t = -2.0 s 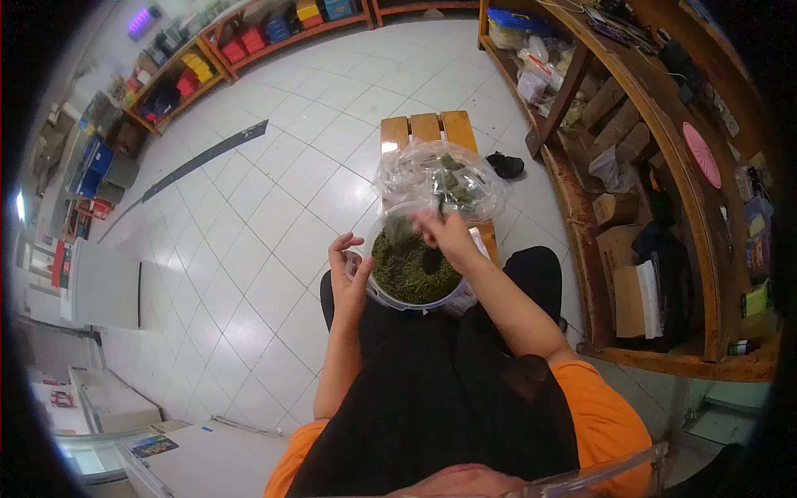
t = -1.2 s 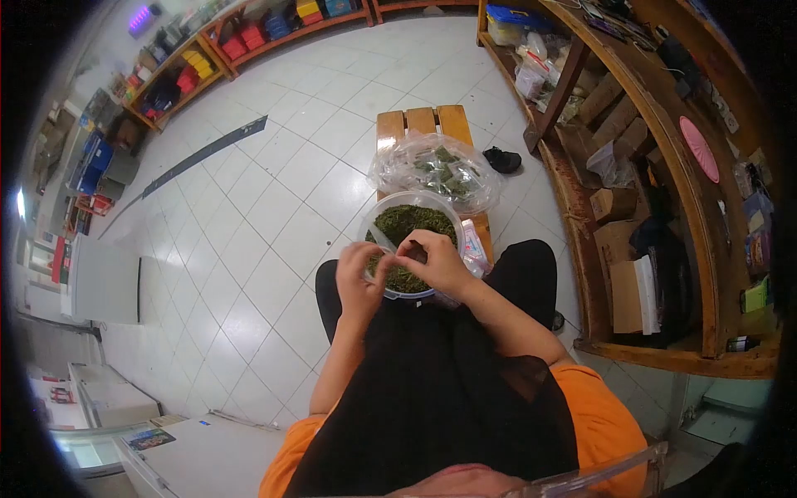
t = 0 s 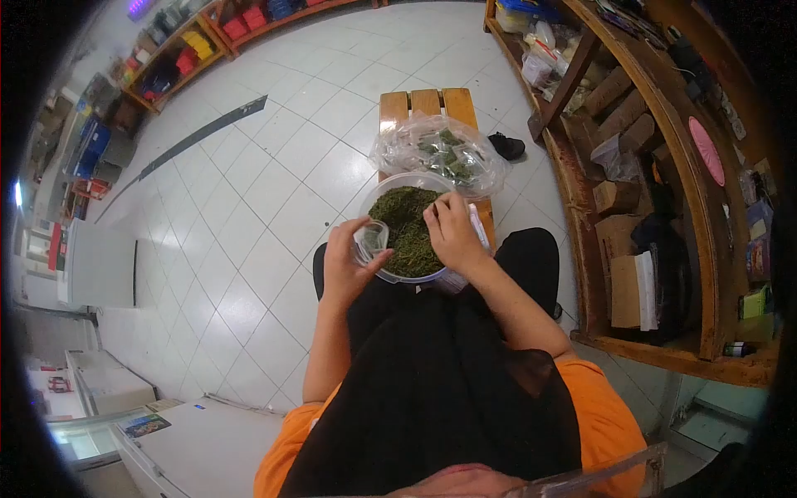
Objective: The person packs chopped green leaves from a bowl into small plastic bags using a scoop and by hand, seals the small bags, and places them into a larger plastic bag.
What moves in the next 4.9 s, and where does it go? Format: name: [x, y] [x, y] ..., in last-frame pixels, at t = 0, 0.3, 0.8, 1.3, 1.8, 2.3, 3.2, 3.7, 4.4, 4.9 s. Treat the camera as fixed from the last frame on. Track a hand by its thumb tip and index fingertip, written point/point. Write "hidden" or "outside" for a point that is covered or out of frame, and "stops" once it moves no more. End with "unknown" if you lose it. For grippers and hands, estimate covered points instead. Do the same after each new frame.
black scoop spoon: [433, 209] [422, 217] [446, 200] [436, 217] [423, 229] [401, 237] [417, 236] [426, 235] [422, 216] [420, 205]
small clear zip bag: [370, 242] [348, 241] [373, 236] [393, 228] [396, 242] [391, 253] hidden hidden hidden hidden
small clear zip bag: hidden hidden hidden hidden hidden hidden [391, 264] [406, 215] [394, 245] [348, 234]
left hand: [386, 251]/[366, 217] [371, 250]/[340, 214] [387, 248]/[363, 208] [410, 240]/[386, 208] [384, 239]/[377, 237] [382, 247]/[381, 246] [396, 250]/[404, 228] [398, 241]/[397, 238] [398, 248]/[388, 218] [368, 239]/[340, 205]
right hand: [426, 212]/[433, 210] [414, 219]/[421, 220] [446, 186]/[437, 195] [429, 223]/[423, 216] [411, 235]/[404, 221] [393, 245]/[396, 236] [403, 248]/[400, 241] [407, 242]/[411, 237] [402, 244]/[394, 225] [418, 206]/[416, 197]

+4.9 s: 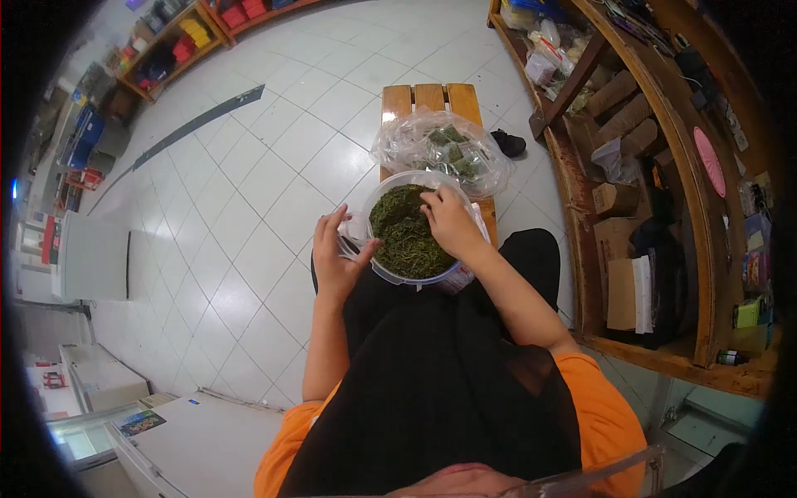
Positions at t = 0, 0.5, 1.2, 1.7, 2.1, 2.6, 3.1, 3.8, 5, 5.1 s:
black scoop spoon: [427, 205] [434, 206] [468, 211] [428, 227] [413, 231] [406, 234] [434, 199] [430, 229] [421, 230] [421, 226]
small clear zip bag: [354, 235] [366, 233] [408, 227] [405, 241] [396, 249] [390, 249] [397, 212] hidden hidden hidden
small clear zip bag: hidden hidden hidden hidden hidden hidden [354, 241] [373, 232] [400, 230] [400, 227]
left hand: [374, 241]/[346, 205] [381, 242]/[353, 207] [425, 239]/[400, 204] [394, 230]/[385, 222] [389, 233]/[386, 230] [380, 233]/[380, 232] [376, 228]/[357, 202] [383, 238]/[373, 227] [392, 242]/[386, 246] [392, 240]/[385, 247]
right hand: [425, 207]/[423, 198] [429, 203]/[429, 209] [465, 214]/[466, 204] [421, 233]/[413, 220] [402, 239]/[401, 230] [394, 241]/[396, 232] [409, 206]/[413, 210] [415, 244]/[418, 238] [420, 238]/[429, 232] [422, 236]/[428, 229]

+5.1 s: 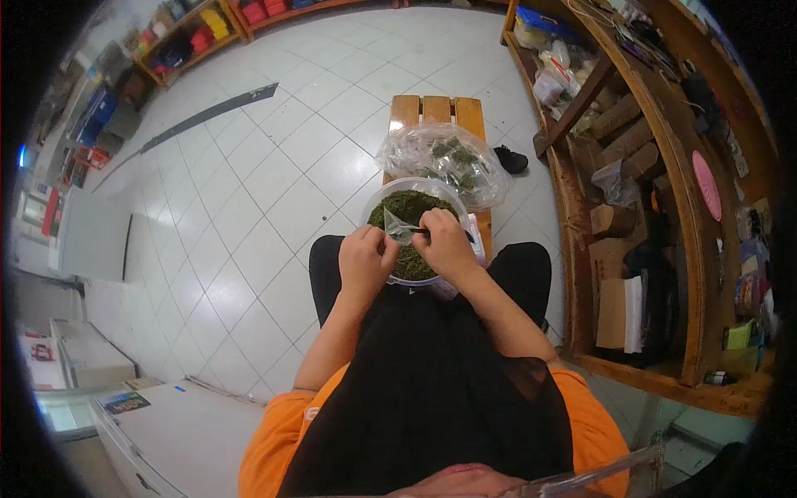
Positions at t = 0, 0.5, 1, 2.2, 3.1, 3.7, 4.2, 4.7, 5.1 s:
black scoop spoon: [417, 229] [439, 216] [460, 204] [455, 207] [426, 256] stops
small clear zip bag: [397, 228] [400, 252] [329, 257] [406, 221] [405, 243] [414, 237] [417, 247] [466, 173] hidden
left hand: [389, 239]/[381, 245] [408, 255]/[405, 225] [350, 271]/[317, 236] [417, 240]/[403, 200] [402, 235]/[398, 229] [404, 225]/[402, 224] [411, 234]/[408, 227] [375, 247]/[373, 236] [389, 249]/[389, 240]
right hand: [417, 238]/[424, 231] [414, 254]/[408, 235] [446, 204]/[450, 199] [444, 194]/[440, 191] [420, 230]/[415, 220] [434, 226]/[437, 225] [425, 228]/[445, 238] [470, 180]/[470, 185] [468, 257]/[474, 252]

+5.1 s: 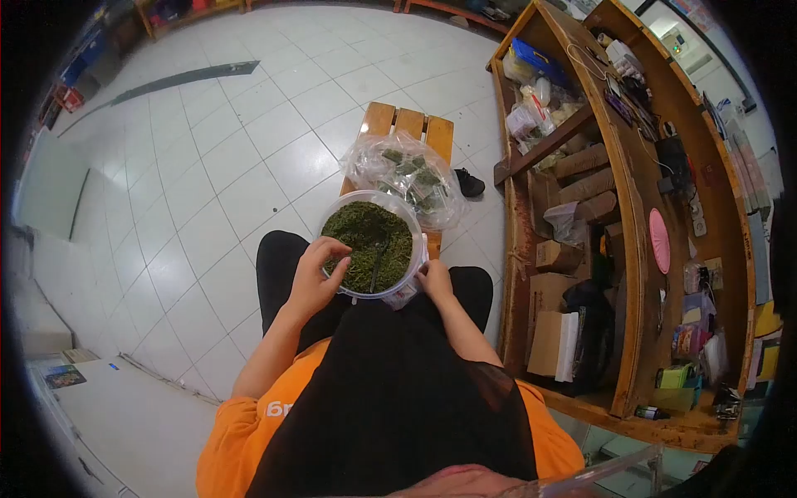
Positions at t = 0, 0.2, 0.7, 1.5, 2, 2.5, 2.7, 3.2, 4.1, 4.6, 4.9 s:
stack of empty zip bags: hidden hidden [424, 254] [423, 252] [423, 254] [418, 275] [367, 260] [375, 291] [351, 287] [314, 270] [275, 264]
small clear zip bag: hidden hidden hidden hidden hidden hidden hidden [349, 313] [368, 253] [331, 255] [295, 253]
left hand: [345, 261]/[346, 253] [354, 264]/[354, 254] [325, 262]/[308, 231] [327, 275]/[309, 243] [327, 275]/[308, 243] [381, 263]/[399, 268] [358, 235]/[392, 230] [371, 290]/[390, 271] [355, 274]/[347, 274] [347, 270]/[327, 230] [315, 266]/[283, 227]
right hand: [415, 275]/[421, 270] [417, 278]/[424, 276] [417, 279]/[416, 277] [411, 284]/[414, 277] [416, 279]/[420, 276] [433, 275]/[436, 268] [378, 309]/[375, 299] [384, 282]/[380, 271] [384, 271]/[387, 261] [382, 302]/[377, 285] [488, 485]/[507, 483]

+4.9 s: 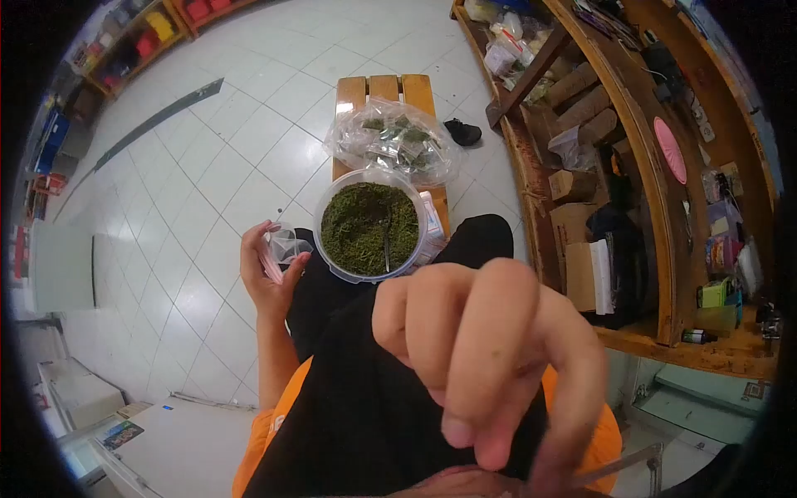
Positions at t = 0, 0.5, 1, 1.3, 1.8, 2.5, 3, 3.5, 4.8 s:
black scoop spoon: [386, 244] [386, 244] [385, 245] [384, 246] [374, 187] [379, 192] [408, 179] [400, 199] [379, 211]
stack of empty zip bags: [269, 261] [276, 258] [309, 257] [288, 256] [283, 258] [278, 256] [315, 244] [345, 232] [318, 240]
small clear zip bag: [286, 245] [292, 243] [323, 242] [302, 240] [297, 245] [293, 242] [330, 230] [357, 220] [349, 223]
left hand: [309, 253]/[268, 224] [315, 253]/[277, 221] [346, 259]/[308, 214] [325, 257]/[290, 220] [317, 260]/[284, 229] [314, 257]/[278, 223] [350, 249]/[320, 213] [374, 237]/[347, 206] [337, 232]/[327, 212]
right hand: [490, 480]/[515, 477] [466, 441]/[468, 457] [380, 271]/[368, 269] [390, 246]/[386, 251] [372, 188]/[373, 187] [378, 188]/[379, 187] [406, 171]/[407, 173] [394, 205]/[395, 197] [357, 215]/[368, 223]

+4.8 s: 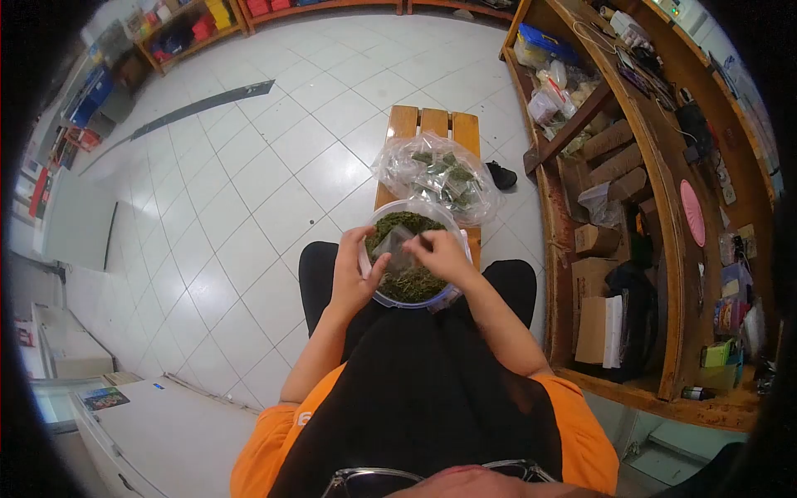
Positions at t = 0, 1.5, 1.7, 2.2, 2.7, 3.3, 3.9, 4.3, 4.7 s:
black scoop spoon: [423, 243] hidden hidden [423, 236] [425, 234] [427, 233] [466, 216] [445, 237] [422, 250]
stack of empty zip bags: [366, 260] [390, 283] [384, 283] [367, 265] [384, 273] [331, 262] [385, 260] [396, 257] [374, 259]
small clear zip bag: hidden [377, 249] [396, 265] [385, 251] [394, 260] [344, 248] [394, 248] [406, 245] [397, 258]
left hand: [385, 256]/[380, 236] [390, 273]/[381, 270] [397, 278]/[399, 249] [381, 264]/[375, 238] [393, 275]/[390, 239] [359, 261]/[329, 226] [404, 267]/[386, 226] [417, 264]/[398, 226] [394, 253]/[385, 239]
right hand: [405, 243]/[412, 252] [402, 269]/[395, 253] [405, 275]/[399, 256] [408, 236]/[404, 232] [397, 264]/[394, 250] [419, 237]/[418, 234] [475, 206]/[469, 209] [445, 241]/[446, 235] [414, 254]/[408, 242]

